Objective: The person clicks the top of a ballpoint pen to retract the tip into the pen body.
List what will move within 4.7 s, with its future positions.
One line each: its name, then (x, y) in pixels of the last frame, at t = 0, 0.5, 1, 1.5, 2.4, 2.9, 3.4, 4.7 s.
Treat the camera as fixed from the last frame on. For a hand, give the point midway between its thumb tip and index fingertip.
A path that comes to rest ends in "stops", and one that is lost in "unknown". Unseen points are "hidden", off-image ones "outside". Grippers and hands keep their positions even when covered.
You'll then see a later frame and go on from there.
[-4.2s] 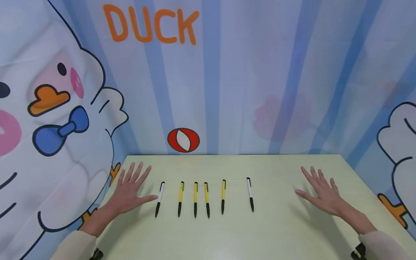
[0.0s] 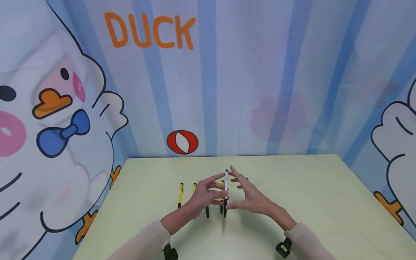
white ballpoint pen: (226, 193) (226, 195) (224, 197) (224, 194) (194, 191) (172, 194) (162, 198) (160, 202)
left hand: (225, 178) (225, 181) (224, 181) (224, 181) (195, 180) (175, 183) (166, 188) (170, 187)
right hand: (226, 181) (224, 184) (222, 184) (223, 182) (242, 177) (251, 178) (255, 179) (259, 178)

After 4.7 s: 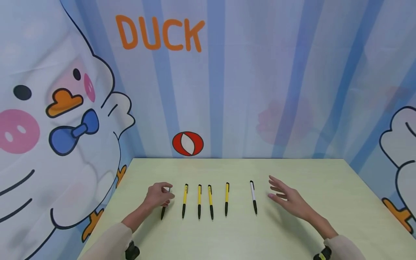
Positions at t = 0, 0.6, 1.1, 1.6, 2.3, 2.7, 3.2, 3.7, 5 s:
yellow ballpoint pen: (185, 201) (185, 201) (185, 198) (189, 193) (214, 196) (224, 199) (226, 199) (225, 196) (189, 198)
left hand: (175, 187) (188, 190) (188, 187) (192, 183) (216, 182) (224, 184) (226, 184) (225, 182) (191, 187)

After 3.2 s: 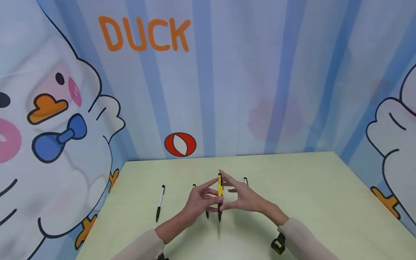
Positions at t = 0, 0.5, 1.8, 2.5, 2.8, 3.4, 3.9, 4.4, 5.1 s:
yellow ballpoint pen: (220, 197) (219, 194) (183, 198) (175, 202) stops
left hand: (219, 183) (218, 180) (185, 187) (178, 191) (177, 193) (179, 192) (192, 189) (198, 191) (197, 189)
right hand: (218, 183) (217, 182) (243, 179) (255, 181) (255, 182) (256, 185) (256, 185) (259, 185) (253, 182)

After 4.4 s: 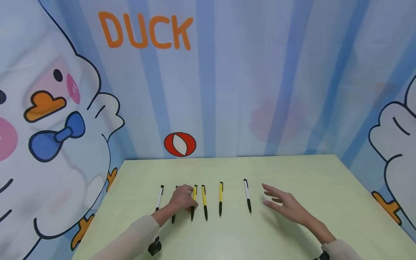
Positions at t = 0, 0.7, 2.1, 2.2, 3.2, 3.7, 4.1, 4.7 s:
yellow ballpoint pen: (194, 203) (193, 200) (219, 201) (219, 201) (219, 201) (216, 197) (210, 191) (194, 193)
left hand: (197, 192) (196, 190) (220, 188) (219, 189) (220, 188) (217, 185) (210, 180) (196, 183)
right hand: (259, 188) (253, 185) (224, 186) (223, 186) (218, 188) (216, 184) (221, 180) (239, 180)

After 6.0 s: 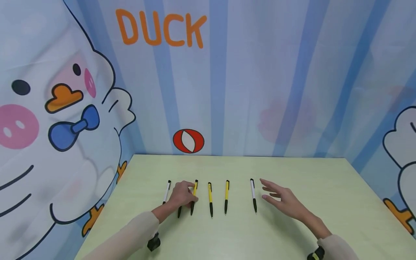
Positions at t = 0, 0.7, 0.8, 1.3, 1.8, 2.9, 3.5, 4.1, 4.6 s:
yellow ballpoint pen: (211, 199) (211, 199) (211, 199) (213, 197) (213, 194) (225, 196) (228, 196) (230, 198) (223, 198)
left hand: (197, 188) (211, 190) (212, 193) (213, 190) (214, 185) (226, 184) (228, 184) (231, 185) (223, 187)
right hand: (256, 183) (260, 185) (261, 184) (261, 186) (258, 185) (233, 182) (229, 184) (229, 185) (233, 183)

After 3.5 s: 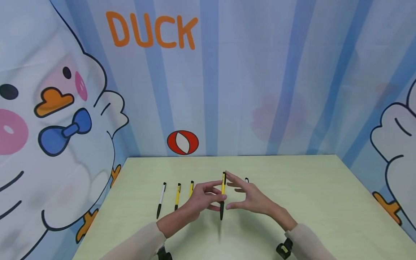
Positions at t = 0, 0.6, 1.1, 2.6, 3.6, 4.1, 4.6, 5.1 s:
yellow ballpoint pen: (223, 196) (225, 197) (218, 198) (206, 199) stops
left hand: (223, 183) (226, 184) (218, 187) (209, 190) (223, 194) (223, 188) (221, 187) (219, 187)
right hand: (224, 183) (224, 184) (228, 182) (253, 185) (255, 181) (253, 182) (253, 182) (248, 184)

